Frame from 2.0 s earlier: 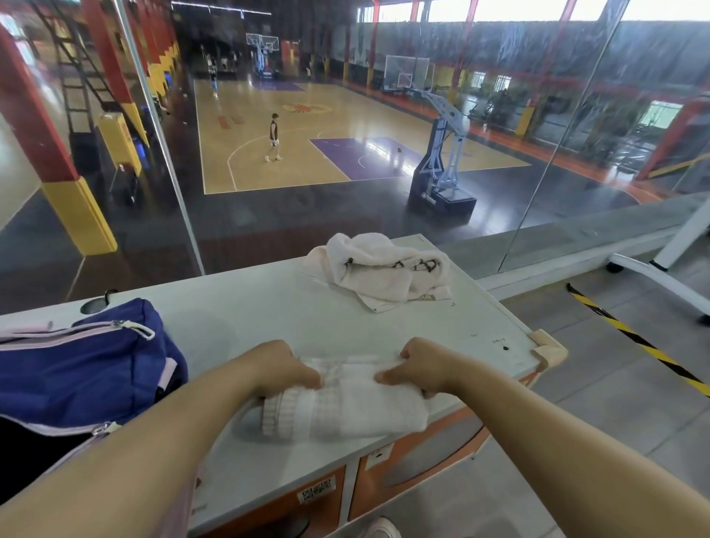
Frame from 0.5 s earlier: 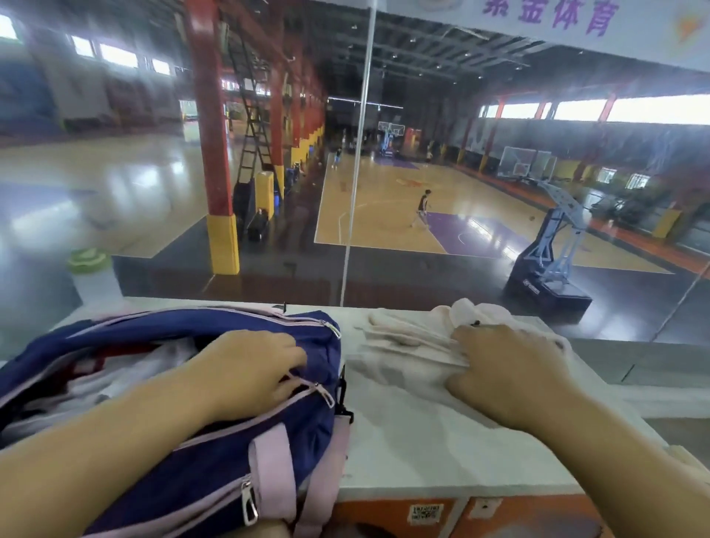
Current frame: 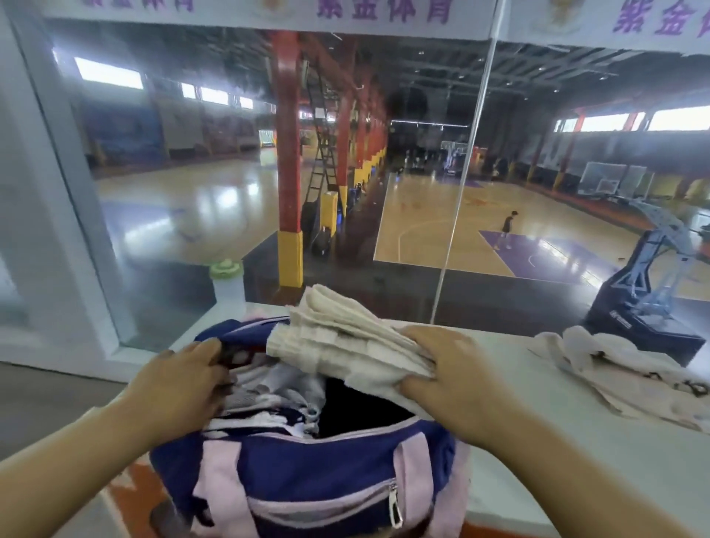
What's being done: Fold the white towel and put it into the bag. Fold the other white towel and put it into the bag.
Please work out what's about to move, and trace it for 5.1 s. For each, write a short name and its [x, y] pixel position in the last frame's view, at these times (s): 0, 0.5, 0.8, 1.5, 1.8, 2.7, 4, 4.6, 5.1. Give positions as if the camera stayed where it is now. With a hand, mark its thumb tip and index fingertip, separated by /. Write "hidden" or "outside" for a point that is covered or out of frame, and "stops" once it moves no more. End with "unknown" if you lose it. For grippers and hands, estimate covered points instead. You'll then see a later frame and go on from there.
white checked towel: [349, 346] [253, 381] [241, 383] [251, 374] [279, 385] [266, 378] hidden hidden hidden
white towel with black lettering: [621, 375] [621, 375] [621, 375] [621, 375] [621, 375] [621, 375] [609, 384] [621, 465] [614, 471]
blue duffel bag with pink straps: [311, 438] [318, 424] [320, 425] [328, 425] [328, 425] [391, 371] stops
left hand: [216, 414]/[207, 406] [198, 384]/[237, 339] [203, 380]/[237, 332] [220, 347]/[239, 321] [229, 345]/[239, 322] [411, 383]/[402, 371] [603, 346]/[588, 351] [643, 442]/[598, 443] [629, 411]/[616, 404]
right hand: [399, 378]/[393, 354] [301, 386]/[294, 372] [283, 397]/[275, 347] [275, 380]/[264, 375] [258, 428]/[224, 380] [494, 415]/[482, 385] [691, 404]/[693, 400] outside [703, 438]/outside

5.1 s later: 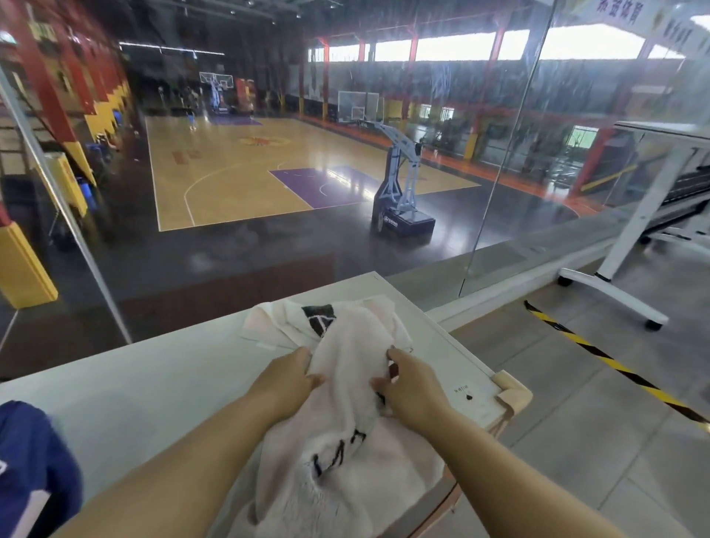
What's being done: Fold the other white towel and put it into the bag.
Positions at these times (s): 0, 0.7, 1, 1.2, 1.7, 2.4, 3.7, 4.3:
white towel with black lettering: [344, 416] [308, 431] [328, 434] [342, 416] [310, 452] [253, 393] [274, 430] [296, 403]
left hand: [324, 372]/[317, 365] [288, 380]/[272, 373] [272, 375]/[255, 385] [208, 343]/[202, 354] [166, 365]/[175, 345] outside [99, 313]/[96, 307] [199, 330]/[189, 324]
right hand: [376, 375]/[383, 373] [361, 411]/[375, 393] [400, 378]/[400, 373] [417, 361]/[425, 348] [386, 388]/[416, 394] [443, 250]/[442, 257] [402, 282]/[395, 283] [352, 311]/[372, 290]

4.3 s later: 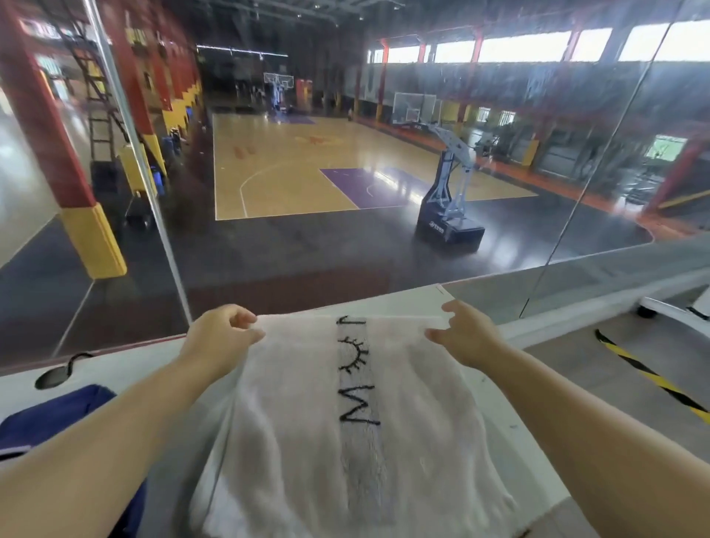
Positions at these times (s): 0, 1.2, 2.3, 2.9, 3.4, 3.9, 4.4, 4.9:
white towel with black lettering: [355, 422] [371, 418] [362, 425] [355, 432] [365, 485] [365, 480] [363, 441] [362, 443]
left hand: [265, 331]/[256, 324] [287, 476]/[297, 448] [266, 460]/[269, 410] [232, 497]/[242, 461] [234, 497]/[222, 504] outside outside outside
right hand: [422, 329]/[443, 306] [469, 476]/[471, 463] [462, 508]/[458, 450] [471, 520]/[461, 471] [523, 472]/[508, 460] outside outside/[464, 497] [499, 518]/[480, 506]

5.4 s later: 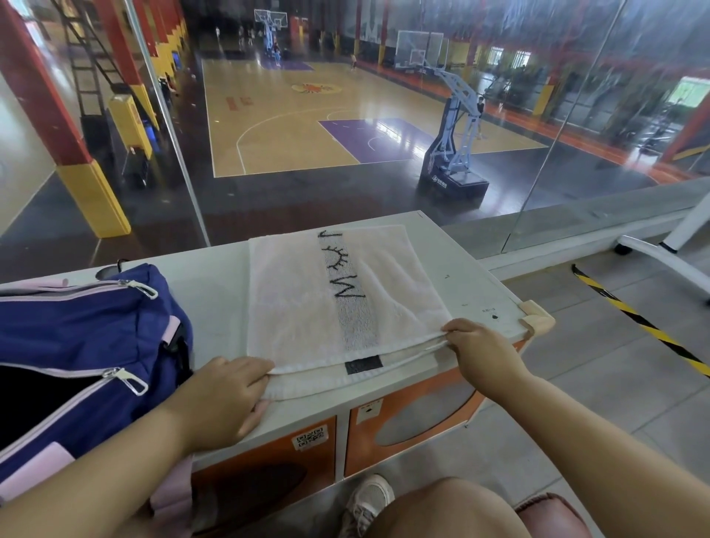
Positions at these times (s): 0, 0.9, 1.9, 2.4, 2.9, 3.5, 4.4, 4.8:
white towel with black lettering: [346, 307] [346, 286] [356, 240] [356, 181] [354, 332] [353, 305] [356, 315] [360, 317]
left hand: [260, 403]/[258, 391] [274, 321]/[265, 337] [205, 82]/[210, 73] [210, 178]/[220, 174] [247, 330]/[250, 337] [277, 261]/[278, 260] [324, 359]/[324, 325] [334, 409]/[337, 355]
right hand: [464, 353]/[447, 349] [462, 291]/[451, 296] [500, 74]/[490, 83] [520, 173]/[506, 169] [479, 317]/[475, 327] [428, 257]/[430, 257] [401, 298]/[392, 275] [404, 390]/[384, 337]

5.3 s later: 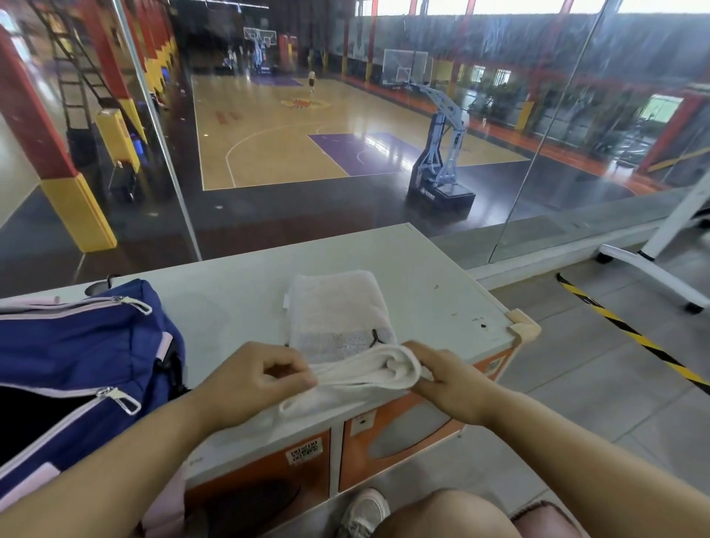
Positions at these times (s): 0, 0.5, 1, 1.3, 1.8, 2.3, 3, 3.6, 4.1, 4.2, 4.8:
white towel with black lettering: [344, 338] [355, 328] [350, 329] [349, 332] [352, 354] [352, 345] [342, 371] [215, 330] outside outside outside
blue duffel bag with pink straps: [83, 383] [83, 383] [83, 383] [83, 383] [83, 383] [83, 383] [83, 383] outside outside outside outside
left hand: [321, 380]/[315, 384] [327, 312]/[330, 304] [319, 318]/[301, 303] [325, 346]/[330, 326] [321, 356]/[318, 344] [318, 327]/[308, 341] [311, 394]/[304, 357] outside outside outside outside
right hand: [392, 376]/[380, 357] [396, 292]/[390, 297] [386, 298]/[397, 285] [373, 372]/[374, 338] [385, 353]/[387, 321] [375, 324]/[396, 334] [384, 396]/[383, 345] [242, 355]/[257, 323] outside outside [6, 444]/outside

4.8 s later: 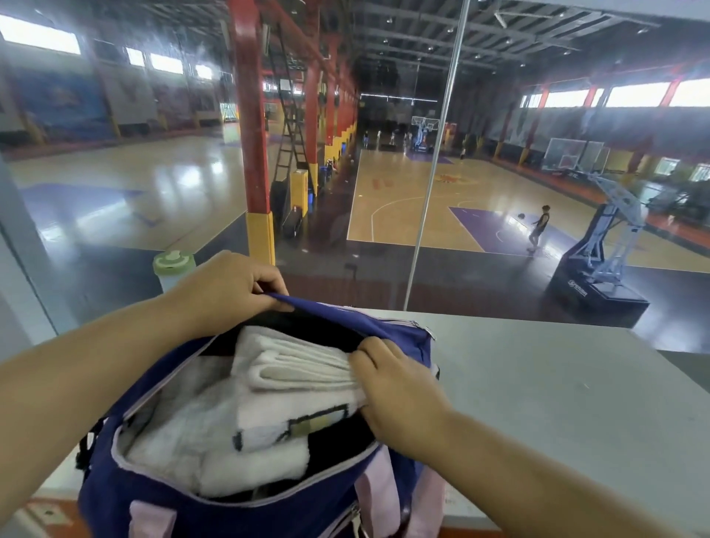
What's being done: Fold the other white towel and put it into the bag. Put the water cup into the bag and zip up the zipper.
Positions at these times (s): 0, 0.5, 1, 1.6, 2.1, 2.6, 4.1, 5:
white towel with black lettering: [297, 388] [327, 387] [328, 410] [336, 430] [346, 420] stops
blue duffel bag with pink straps: [261, 427] [269, 440] [279, 440] [284, 434] [291, 413] [265, 372] [305, 414] [297, 402]
water cup with green lid: [175, 272] [175, 272] [175, 272] [175, 272] [175, 272] [175, 272] [248, 278] [208, 318]
left hand: [291, 306]/[290, 308] [307, 318]/[311, 315] [312, 323]/[316, 326] [280, 391]/[294, 388] [171, 344]/[174, 353] [158, 318]/[151, 327] [186, 347]/[176, 343] [189, 345]/[207, 283]
right hand: [370, 423]/[358, 381] [406, 450]/[369, 366] [305, 430]/[305, 366] [319, 458]/[307, 415] [270, 334]/[267, 322] [194, 277]/[205, 274] [259, 310]/[270, 252] [230, 339]/[209, 315]

